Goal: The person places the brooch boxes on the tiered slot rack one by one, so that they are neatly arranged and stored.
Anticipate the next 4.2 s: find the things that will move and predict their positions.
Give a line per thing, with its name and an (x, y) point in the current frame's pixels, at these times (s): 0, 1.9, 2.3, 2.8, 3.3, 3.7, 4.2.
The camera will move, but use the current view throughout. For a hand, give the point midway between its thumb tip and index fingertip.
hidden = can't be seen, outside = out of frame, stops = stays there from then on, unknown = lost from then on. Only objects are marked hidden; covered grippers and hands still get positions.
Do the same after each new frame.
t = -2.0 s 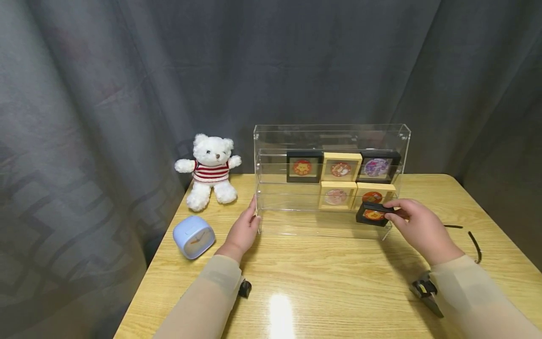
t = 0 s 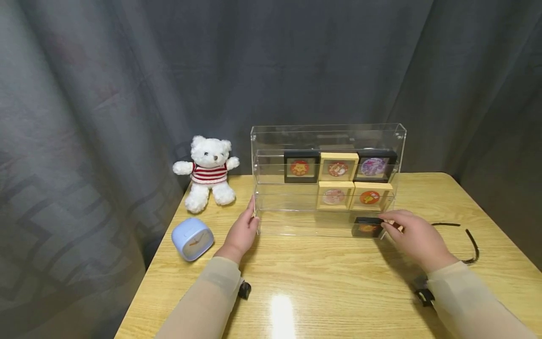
green brooch box with purple badge: hidden hidden (416, 250) (384, 228) (366, 216) (355, 208) (351, 208)

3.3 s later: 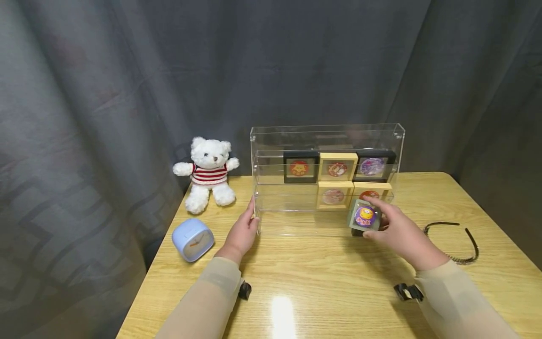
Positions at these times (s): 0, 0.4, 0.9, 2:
green brooch box with purple badge: (365, 216) (355, 208) (350, 208) (343, 223)
right hand: (368, 216) (364, 208) (361, 208) (356, 218)

